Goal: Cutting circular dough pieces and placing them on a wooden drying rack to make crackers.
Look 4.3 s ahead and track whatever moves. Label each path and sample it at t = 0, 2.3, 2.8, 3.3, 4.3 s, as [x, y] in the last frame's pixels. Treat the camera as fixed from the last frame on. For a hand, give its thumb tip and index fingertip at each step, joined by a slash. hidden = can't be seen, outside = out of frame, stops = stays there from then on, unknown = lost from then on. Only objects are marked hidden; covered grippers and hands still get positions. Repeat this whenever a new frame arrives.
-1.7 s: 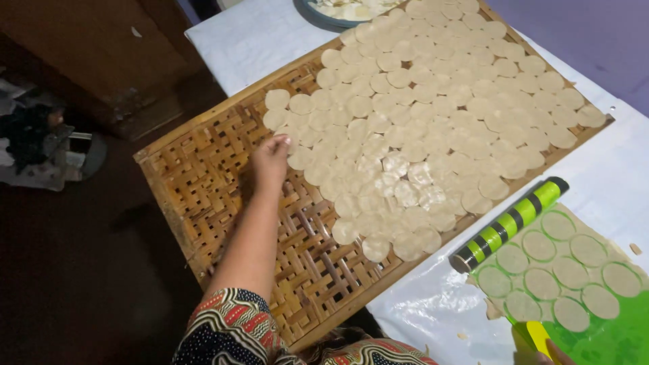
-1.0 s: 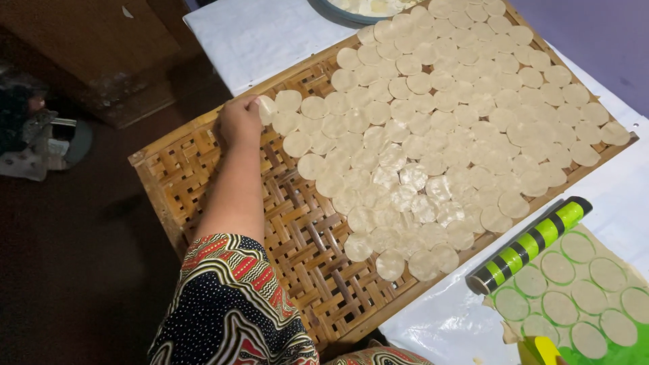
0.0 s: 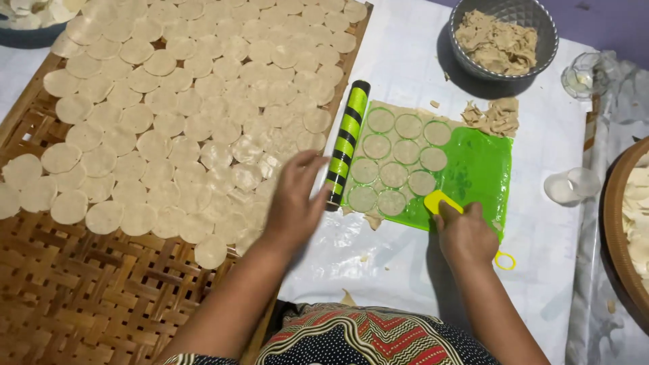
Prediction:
yellow plastic spatula: [444, 206] hidden [453, 197] [460, 184] [468, 161]
round dough piece: [422, 182] [1, 178] outside stops
round dough piece: [433, 158] [433, 158] [433, 158] [433, 158] [436, 141]
left hand: [327, 186]/[325, 159] outside [9, 176]/outside [274, 196]/[268, 169] [437, 147]/[432, 146]

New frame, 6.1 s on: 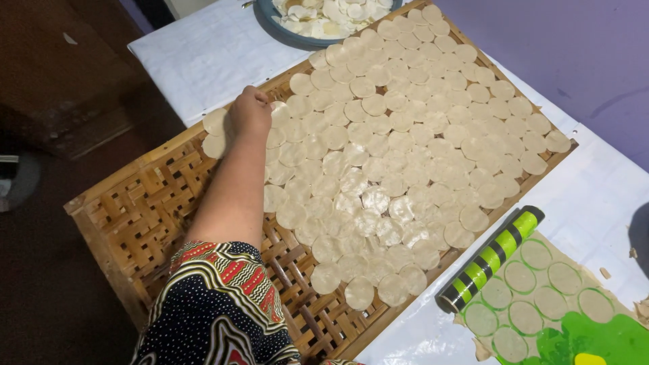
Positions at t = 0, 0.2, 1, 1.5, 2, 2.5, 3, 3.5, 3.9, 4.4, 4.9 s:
yellow plastic spatula: hidden hidden outside [594, 345] [613, 333] [504, 328] [482, 305] [495, 313] [504, 316] [584, 363] [587, 313]
round dough piece: [595, 305] [595, 305] [595, 305] [595, 305] [599, 304] [468, 297] [271, 118] [275, 91] [276, 97] stops
left hand: [269, 108]/[267, 105] [266, 108]/[266, 110] [340, 160]/[346, 148] [406, 276]/[419, 261] [473, 307]/[485, 298] [460, 287]/[461, 284] [276, 125]/[277, 116] [264, 86]/[268, 81] [264, 93]/[256, 72] [385, 209]/[393, 175] [456, 364]/[469, 363]

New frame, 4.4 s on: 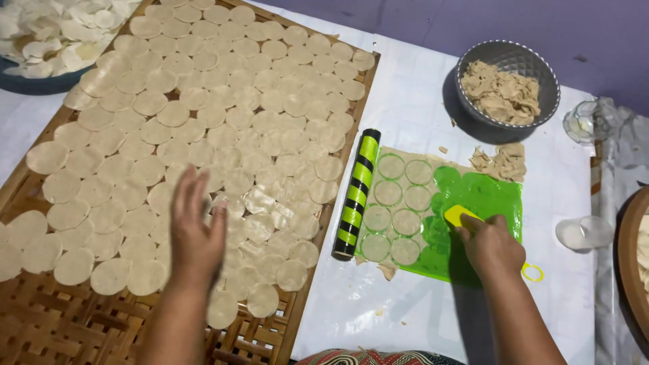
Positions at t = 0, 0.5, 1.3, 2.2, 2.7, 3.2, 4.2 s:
yellow plastic spatula: [462, 217] [444, 180] [486, 168] [447, 250] [419, 280] [400, 278] [490, 178]
ragged dough scrap: [442, 163] [440, 164] [433, 143] stops
left hand: [222, 208]/[207, 172] [366, 294]/[374, 285] [365, 293]/[369, 287] [368, 299]/[372, 294] [379, 294]/[376, 278] [380, 288]/[383, 278] [386, 296]/[383, 261]
right hand: [459, 231]/[466, 220] [448, 187]/[446, 183] [505, 167]/[500, 176] [455, 269]/[453, 246] [429, 300]/[424, 277] [406, 299]/[403, 277] [509, 182]/[505, 194]

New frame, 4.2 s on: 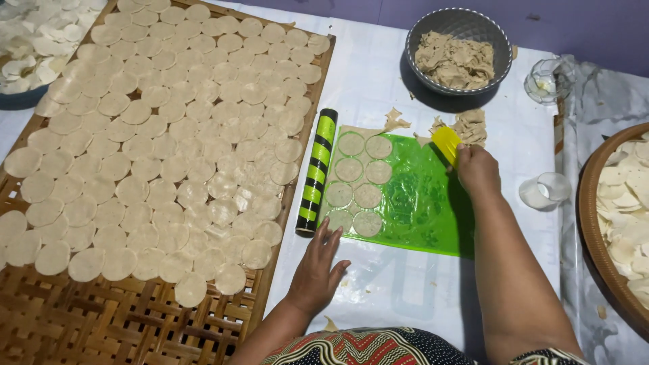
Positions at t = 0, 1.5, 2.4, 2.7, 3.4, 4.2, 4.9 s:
yellow plastic spatula: [447, 145] [397, 181] [318, 224] [340, 216] [360, 213] [398, 217] [378, 207]
round dough piece: [378, 171] [378, 170] [267, 225] [59, 229] [4, 209] [4, 217] [4, 217]
left hand: [348, 261]/[341, 227] [333, 260]/[332, 238] [260, 222]/[263, 217] [57, 232]/[52, 222] outside [199, 231]/[200, 216] [302, 244]/[305, 230]
right hand: [463, 147]/[463, 160] [401, 198]/[395, 182] [341, 240]/[321, 227] [361, 226]/[342, 220] [377, 230]/[367, 220] [412, 237]/[398, 224] [391, 229]/[377, 210]

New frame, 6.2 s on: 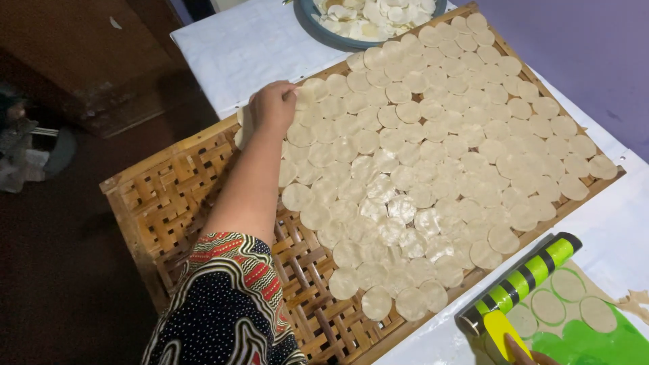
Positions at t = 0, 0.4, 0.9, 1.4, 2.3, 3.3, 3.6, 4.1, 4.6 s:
yellow plastic spatula: [504, 334] [519, 348] outside [608, 364] [479, 339] [505, 347] outside outside outside
round dough piece: [598, 314] [598, 314] [598, 314] [606, 340] [415, 264] [269, 111] [271, 113] [275, 118] [275, 118]
left hand: [295, 94]/[295, 89] [281, 97]/[280, 89] [393, 187]/[388, 151] [469, 327]/[472, 290] [419, 272]/[422, 266] [256, 107]/[259, 101] [304, 134]/[293, 107] outside outside
right hand: [517, 353]/[509, 333] outside/[524, 362] outside outside/[603, 363] outside/[482, 348] outside/[505, 359] outside outside outside

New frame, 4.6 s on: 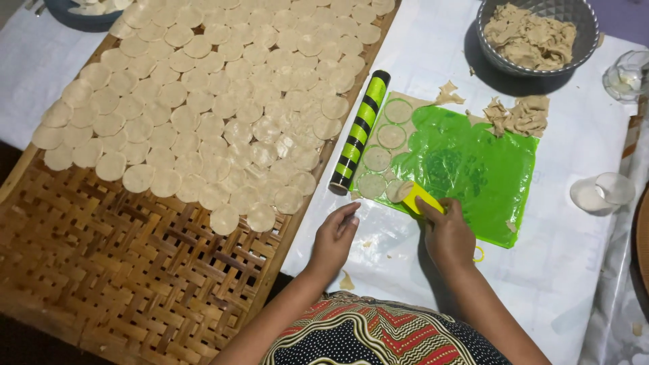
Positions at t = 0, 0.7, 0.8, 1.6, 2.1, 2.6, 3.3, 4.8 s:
yellow plastic spatula: [421, 200] [405, 239] [407, 239] [416, 230] [421, 174] [404, 169] [414, 136] [432, 129]
round dough piece: [401, 190] [359, 230] [338, 226] [289, 219] [276, 219] stops
left hand: [356, 222]/[358, 205] [359, 232]/[358, 226] [335, 234]/[333, 224] [280, 229]/[275, 213] [340, 243]/[337, 224] [339, 240]/[339, 229] [336, 238]/[338, 226] [334, 237]/[338, 228]
right hand: [429, 221]/[416, 203] [424, 263]/[406, 245] [426, 262]/[408, 244] [435, 254]/[420, 236] [437, 190]/[421, 178] [417, 188]/[407, 171] [415, 145]/[417, 143] [445, 146]/[440, 129]

